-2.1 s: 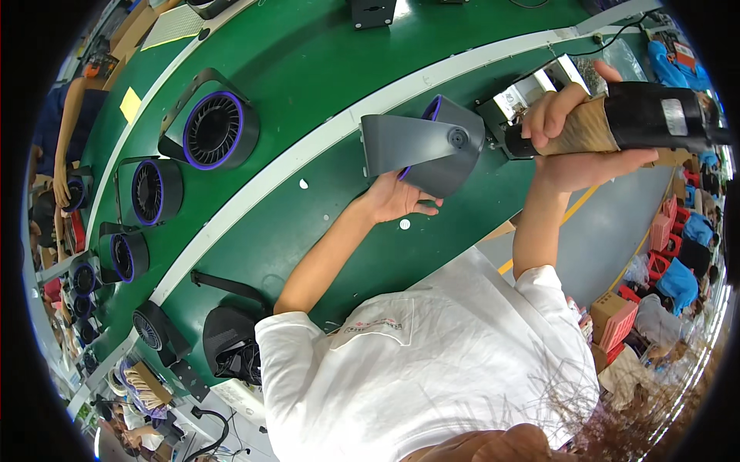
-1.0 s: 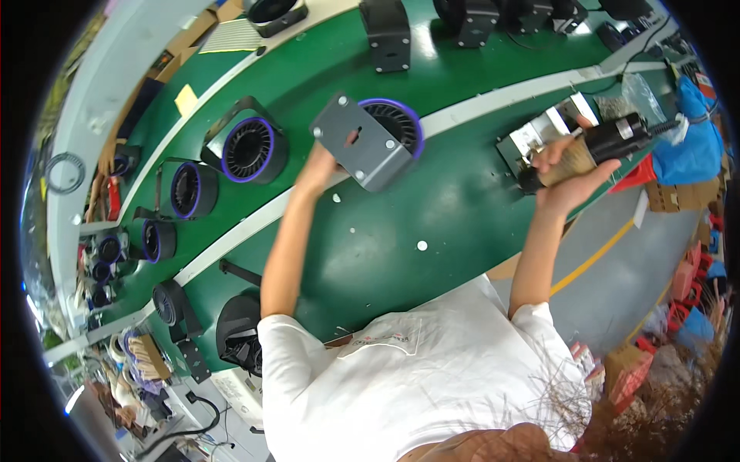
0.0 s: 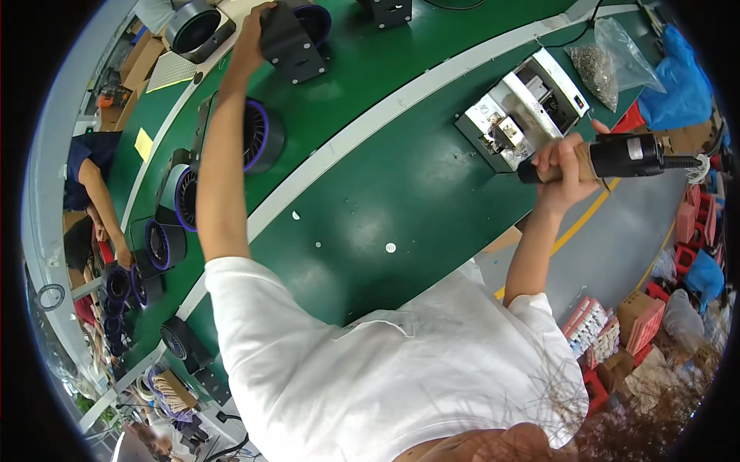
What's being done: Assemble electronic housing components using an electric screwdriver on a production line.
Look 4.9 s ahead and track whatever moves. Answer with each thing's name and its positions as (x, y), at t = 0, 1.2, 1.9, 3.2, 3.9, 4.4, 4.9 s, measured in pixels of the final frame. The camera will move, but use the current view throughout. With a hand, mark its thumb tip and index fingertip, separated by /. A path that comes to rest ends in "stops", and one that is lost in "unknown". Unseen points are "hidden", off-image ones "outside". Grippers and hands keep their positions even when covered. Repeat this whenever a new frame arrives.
black electric screwdriver: (601, 158) (557, 138) (546, 182) (561, 109) (546, 119) (597, 125) (594, 131)
purple-rimmed fan housing with bracket: (295, 40) (399, 221) (402, 224) (419, 168) (417, 160) (265, 107) (232, 133)
purple-rimmed fan housing with bracket: (390, 12) (390, 12) (390, 12) (390, 12) (390, 12) (390, 12) (327, 19)
left hand: (278, 35)/(277, 3) (420, 195)/(435, 174) (425, 197)/(433, 154) (407, 166)/(445, 185) (402, 162)/(435, 172) (229, 95)/(233, 97) (283, 23)/outside
right hand: (562, 135)/(590, 115) (476, 141)/(508, 62) (463, 175)/(499, 109) (480, 107)/(511, 45) (465, 122)/(494, 72) (562, 106)/(584, 90) (568, 109)/(589, 95)

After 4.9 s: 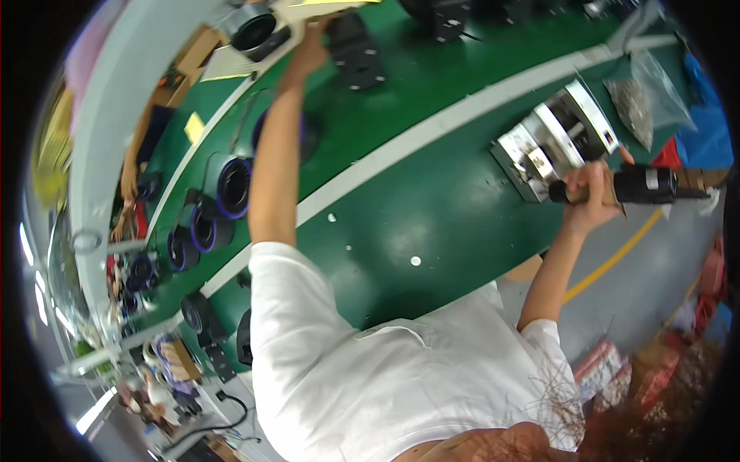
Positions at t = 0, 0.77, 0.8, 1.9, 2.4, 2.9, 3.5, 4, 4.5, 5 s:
black electric screwdriver: (619, 186) (585, 160) (586, 155) (554, 164) (621, 171) (619, 170) (600, 158) (574, 186) (566, 197) (636, 194)
purple-rimmed fan housing with bracket: (354, 50) (436, 184) (441, 194) (463, 213) (463, 187) (462, 188) (464, 188) (464, 187) (456, 183) (300, 118)
left hand: (324, 40)/(337, 13) (423, 170)/(433, 144) (430, 182)/(442, 158) (457, 208)/(472, 175) (441, 185)/(472, 198) (442, 186)/(476, 213) (442, 185)/(477, 212) (445, 188)/(478, 213) (436, 183)/(469, 203) (275, 77)/(277, 72)
right hand: (593, 161)/(619, 145) (546, 141)/(575, 129) (544, 139)/(573, 124) (475, 165)/(496, 115) (580, 142)/(613, 127) (576, 140)/(605, 124) (561, 140)/(589, 114) (497, 167)/(531, 112) (479, 183)/(510, 130) (630, 182)/(638, 151)

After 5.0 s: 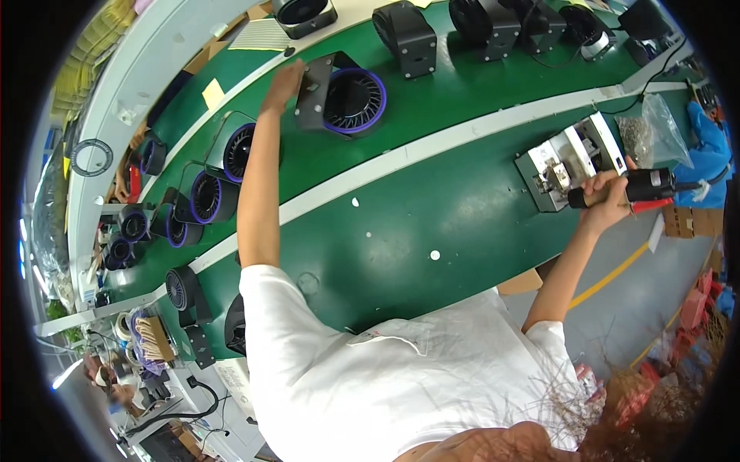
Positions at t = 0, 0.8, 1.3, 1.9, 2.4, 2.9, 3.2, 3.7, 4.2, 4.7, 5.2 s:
black electric screwdriver: (627, 188) (625, 183) (600, 165) (606, 165) (593, 176) (631, 173) (601, 172) (616, 155) (580, 144) (572, 148) (575, 153)
purple-rimmed fan housing with bracket: (342, 98) (326, 108) stops
purple-rimmed fan housing with bracket: (407, 39) (391, 45) (467, 197) (487, 219) (486, 219) (473, 205) (476, 198) (475, 196) (475, 195) (473, 193) (472, 187)
left hand: (309, 65)/(309, 63) (380, 29)/(372, 7) (459, 182)/(471, 159) (485, 214)/(504, 190) (486, 214)/(507, 187) (457, 187)/(470, 192) (456, 190)/(483, 218) (456, 188)/(485, 219) (462, 190)/(487, 215) (460, 189)/(487, 214) (449, 181)/(477, 201)
right hand: (623, 177)/(627, 156) (647, 213)/(622, 145) (625, 190)/(593, 132) (643, 208)/(573, 108) (624, 224)/(554, 129) (653, 208)/(624, 136) (615, 196)/(595, 143) (654, 198)/(596, 104) (615, 172)/(546, 103) (605, 180)/(535, 109) (606, 192)/(538, 117)

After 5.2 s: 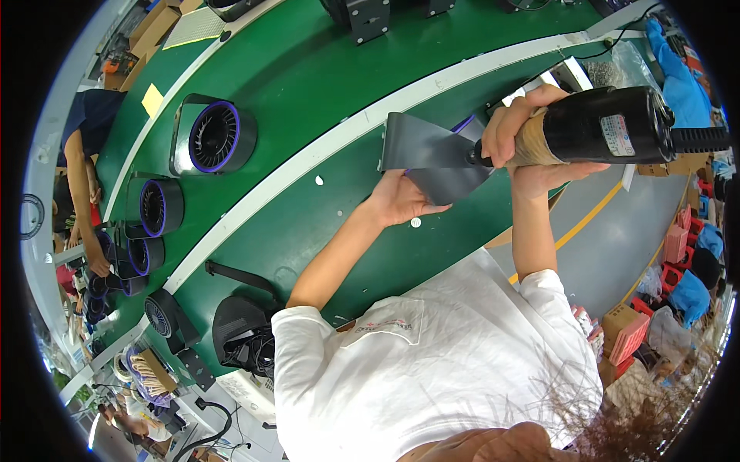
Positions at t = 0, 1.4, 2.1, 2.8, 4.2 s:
black electric screwdriver: (578, 129) (599, 132) (619, 125) (579, 118) (586, 117)
purple-rimmed fan housing with bracket: (437, 156) (257, 93) stops
purple-rimmed fan housing with bracket: (364, 18) (358, 20) (468, 171) (462, 173) (448, 149)
left hand: (409, 150)/(445, 168) (310, 19)/outside (456, 172)/(476, 142) (460, 170)/(475, 132) (440, 220)/(445, 230)
right hand: (618, 183)/(523, 76) (562, 107)/(590, 98) (569, 113)/(597, 69) (507, 115)/(532, 71) (549, 99)/(572, 89)

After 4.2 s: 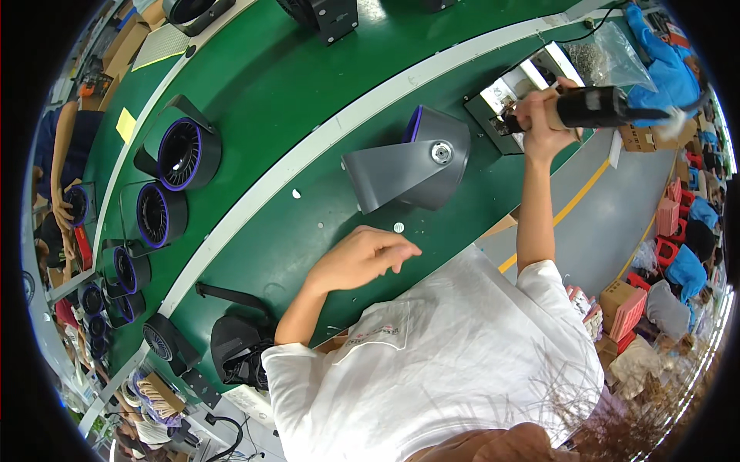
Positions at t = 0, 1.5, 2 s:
black electric screwdriver: (575, 110) (557, 87) (549, 92)
purple-rimmed fan housing with bracket: (414, 159) (428, 150) (428, 147)
left hand: (409, 243)/(418, 248) (432, 175)/(434, 141) (431, 173)/(432, 140)
right hand: (530, 91)/(557, 77) (489, 90)/(511, 32) (477, 93)/(502, 40)

